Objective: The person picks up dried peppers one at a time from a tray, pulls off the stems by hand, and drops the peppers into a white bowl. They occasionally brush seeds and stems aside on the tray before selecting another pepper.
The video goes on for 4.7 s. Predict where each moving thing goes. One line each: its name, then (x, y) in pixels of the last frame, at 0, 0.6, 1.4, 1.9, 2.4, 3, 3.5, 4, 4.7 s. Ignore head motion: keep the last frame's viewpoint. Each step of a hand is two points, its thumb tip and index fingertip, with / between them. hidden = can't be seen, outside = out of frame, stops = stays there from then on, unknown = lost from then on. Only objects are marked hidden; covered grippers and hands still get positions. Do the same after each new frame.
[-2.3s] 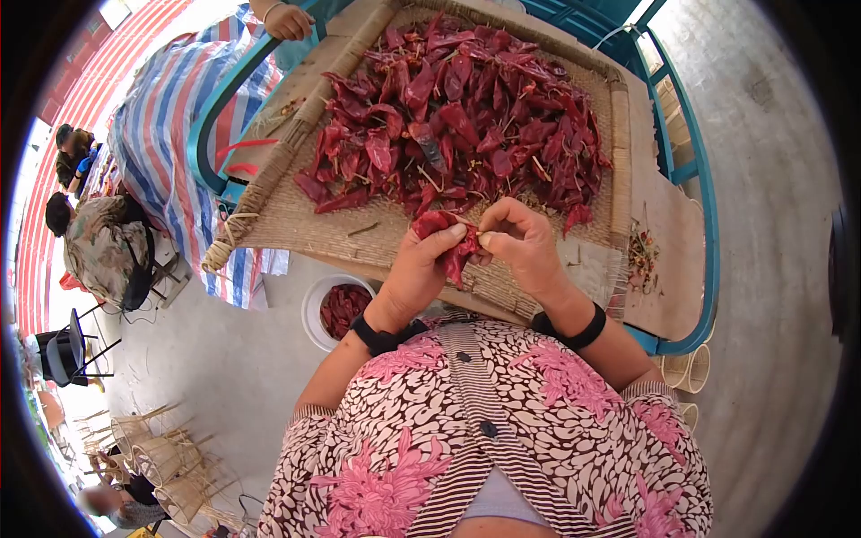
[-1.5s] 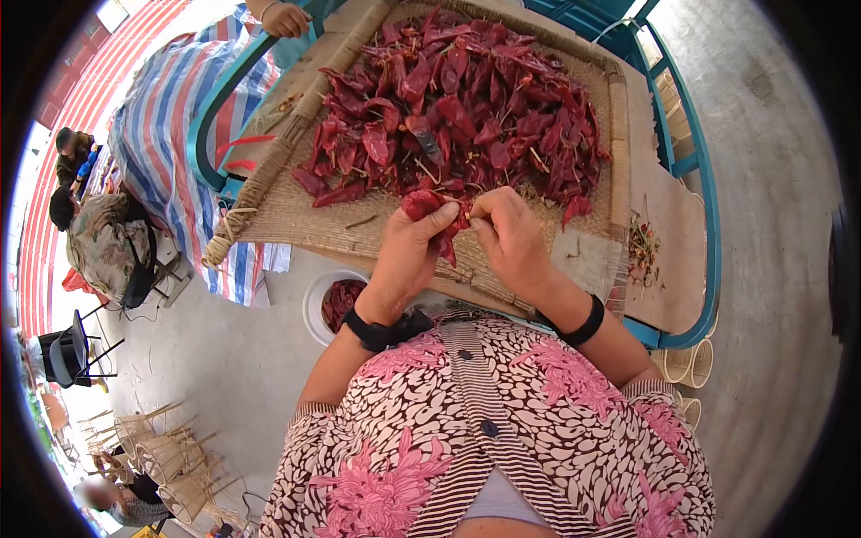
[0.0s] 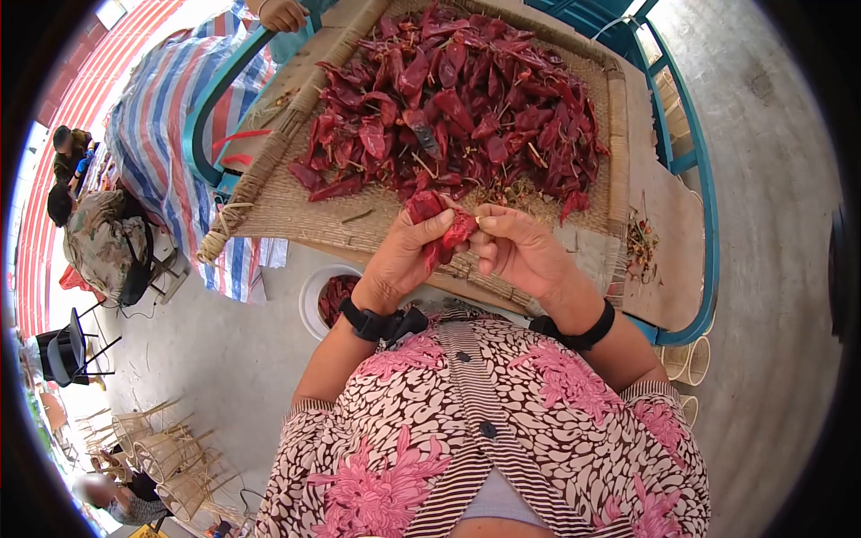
bunch of dried red peppers: (441, 226) (429, 217) (319, 285) hidden hidden hidden hidden hidden hidden
dried red pepper: hidden hidden hidden hidden (497, 171) (473, 218) (497, 217) (492, 219) (469, 203)
left hand: (444, 211)/(453, 205) (462, 239)/(455, 216) (336, 291)/(319, 285) (341, 303)/(305, 287) (417, 274)/(403, 246) (467, 230)/(475, 202) (493, 229)/(494, 213) (495, 206)/(504, 215) (472, 218)/(472, 196)
right hand: (488, 217)/(478, 219) (489, 214)/(482, 223) (507, 172)/(519, 167) (505, 163)/(513, 163) (526, 188)/(531, 182) (499, 219)/(501, 209) (515, 217)/(520, 216) (506, 202)/(515, 201) (496, 206)/(498, 198)

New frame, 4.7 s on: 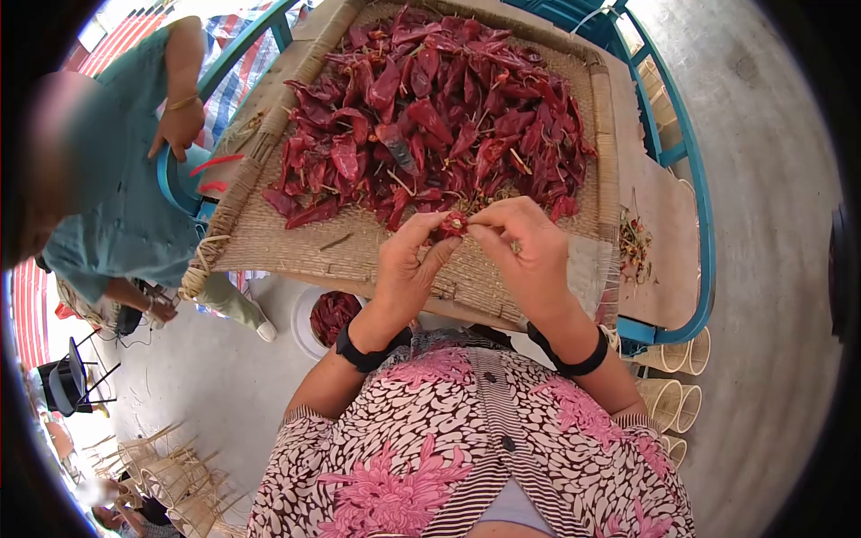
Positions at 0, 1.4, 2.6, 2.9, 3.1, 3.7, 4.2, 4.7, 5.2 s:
dried red pepper: (449, 226) (386, 234) (408, 226) (424, 239) (400, 227) (348, 258) (392, 260) (450, 253) (409, 267)
blackened dried pepper: (397, 148) (396, 149) hidden hidden hidden (395, 269) hidden hidden hidden
dried red pepper: hidden hidden hidden hidden (425, 164) (425, 164) (422, 186) (462, 232) (442, 258)
left hand: (455, 241)/(453, 216) (409, 229)/(406, 220) (442, 227)/(428, 204) (437, 229)/(430, 217) (429, 222)/(417, 220) (377, 236)/(369, 227) (417, 238)/(405, 222) (456, 244)/(460, 214) (452, 264)/(452, 250)
right hand: (478, 229)/(480, 220) (414, 177)/(430, 168) (457, 227)/(451, 207) (451, 230)/(448, 218) (455, 237)/(452, 235) (431, 191)/(448, 185) (459, 188)/(462, 179) (479, 228)/(484, 221) (471, 249)/(463, 256)

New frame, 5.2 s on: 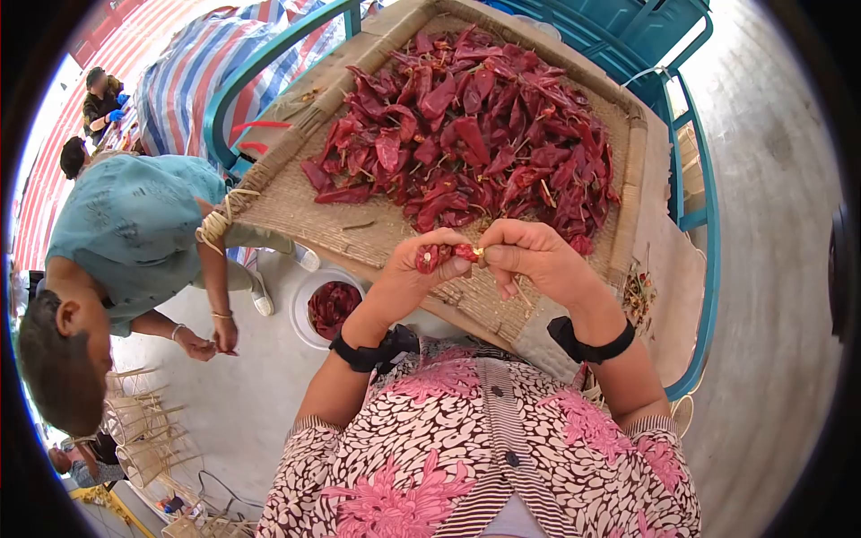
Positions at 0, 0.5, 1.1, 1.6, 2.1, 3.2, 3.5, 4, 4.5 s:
dried red pepper: (429, 258) (428, 260) (423, 244) (385, 235) (395, 212) (402, 241) (398, 246) (402, 241) (398, 248)
dried red pepper: (464, 253) (460, 251) (444, 225) (395, 215) (404, 194) (419, 229) (414, 237) (416, 225) (418, 237)
long dried red pepper: (470, 140) (470, 140) (470, 140) (459, 148) (432, 202) (437, 256) (427, 263) (424, 265) (420, 270)
left hand: (470, 264)/(472, 252) (467, 269)/(474, 249) (455, 241)/(452, 230) (421, 222)/(413, 215) (437, 200)/(417, 189) (447, 248)/(443, 231) (440, 258)/(439, 241) (435, 235)/(438, 229) (438, 255)/(439, 239)
right hand: (491, 253)/(481, 258) (499, 238)/(499, 232) (491, 212)/(494, 199) (474, 167)/(487, 162) (451, 224)/(458, 213) (459, 207)/(458, 213) (459, 219)/(454, 223) (443, 227)/(447, 227) (459, 225)/(458, 225)

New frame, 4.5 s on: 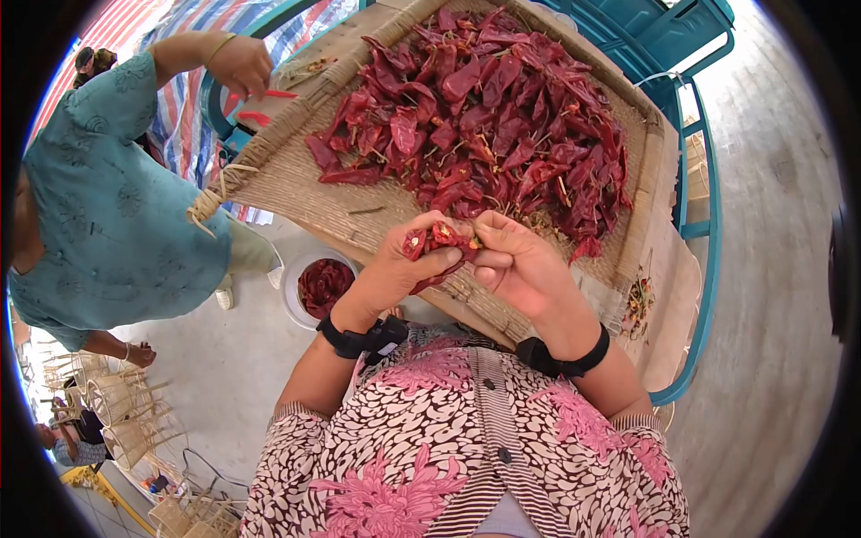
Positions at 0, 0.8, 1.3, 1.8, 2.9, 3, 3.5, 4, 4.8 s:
dried red pepper: (416, 243) (397, 255) (294, 286) hidden hidden hidden hidden hidden hidden
dried red pepper: (443, 235) (416, 247) (301, 274) hidden hidden hidden hidden hidden hidden
long dried red pepper: (439, 269) (422, 281) (307, 303) hidden hidden hidden hidden hidden hidden
dried red pepper: hidden hidden hidden (398, 127) (407, 214) (410, 217) (432, 227) (390, 246) (399, 218)
left hand: (460, 254)/(461, 237) (438, 272)/(439, 263) (316, 283)/(312, 278) (308, 298)/(290, 288) (431, 221)/(428, 184) (433, 228)/(425, 179) (420, 241)/(426, 193) (421, 239)/(413, 222) (421, 210)/(423, 180)
right hand: (484, 223)/(483, 224) (490, 201)/(479, 209) (452, 192)/(450, 165) (419, 149)/(416, 135) (456, 218)/(452, 201) (443, 222)/(437, 200) (443, 237)/(444, 218) (482, 163)/(493, 155) (451, 207)/(440, 209)

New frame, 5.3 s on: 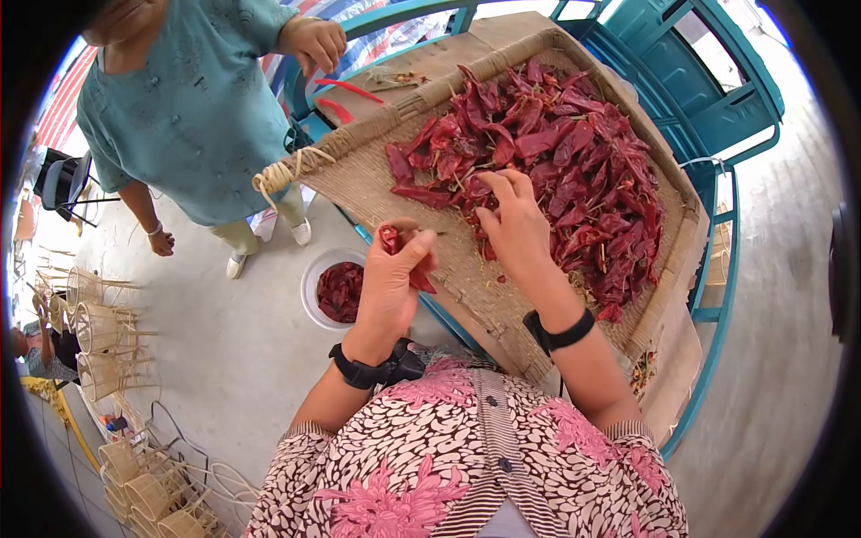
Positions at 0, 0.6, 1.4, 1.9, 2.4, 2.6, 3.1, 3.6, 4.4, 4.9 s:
dried red pepper: (391, 241) (420, 245) hidden hidden hidden hidden (441, 288) hidden hidden hidden
dried red pepper: (420, 273) (431, 246) hidden hidden hidden hidden hidden hidden hidden hidden
dried red pepper: hidden (469, 197) (504, 250) (477, 251) (467, 273) (462, 285) (465, 278) (482, 282) (496, 267) (498, 263)
left hand: (423, 235)/(416, 221) (456, 244)/(446, 232) (496, 261)/(508, 230) (476, 255)/(476, 238) (476, 278)/(473, 261) (469, 290)/(475, 279) (472, 285)/(473, 269) (471, 273)/(492, 260) (489, 265)/(503, 253) (501, 261)/(504, 248)
right hand: (483, 214)/(486, 181) (468, 198)/(472, 182) (529, 245)/(524, 229) (500, 258)/(498, 252) (489, 267)/(493, 263) (493, 267)/(492, 269) (505, 274)/(502, 255) (509, 279)/(511, 264) (519, 271)/(526, 261) (519, 261)/(526, 250)

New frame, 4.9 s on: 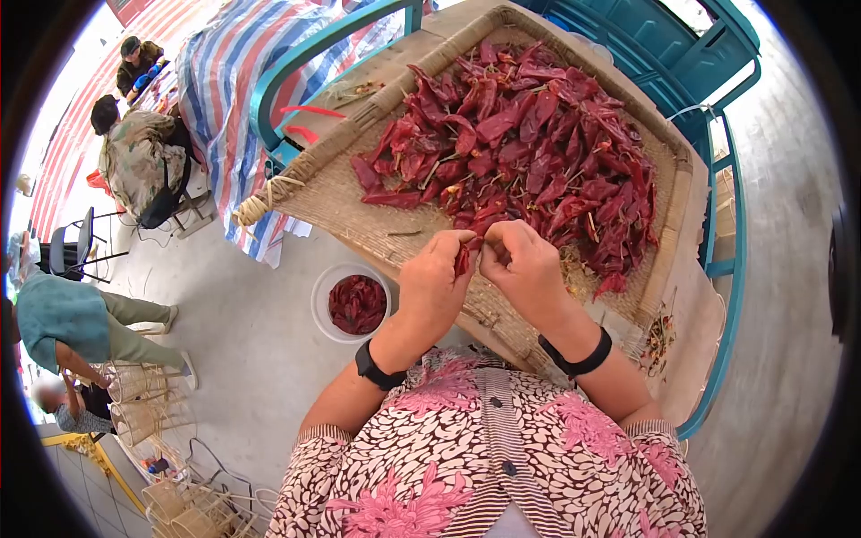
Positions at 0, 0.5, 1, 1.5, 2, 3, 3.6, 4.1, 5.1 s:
dried red pepper: hidden (452, 261) (359, 267) (295, 272) hidden hidden hidden hidden hidden
dried red pepper: (467, 253) (472, 252) (468, 258) (309, 258) hidden hidden hidden hidden hidden
wide dried red pepper: hidden hidden hidden hidden hidden hidden (466, 233) (470, 271) (425, 281)
left hand: (470, 251)/(470, 237) (484, 251)/(485, 242) (454, 260)/(464, 246) (318, 261)/(315, 256) (357, 314)/(345, 298) (466, 152)/(453, 136) (467, 250)/(451, 202) (450, 281)/(468, 254) (422, 267)/(427, 263)
right hand: (489, 247)/(492, 235) (491, 233)/(487, 232) (494, 244)/(485, 243) (545, 247)/(543, 239) (548, 240)/(549, 234) (514, 261)/(511, 248) (485, 262)/(489, 261) (491, 279)/(491, 274) (521, 252)/(523, 241)

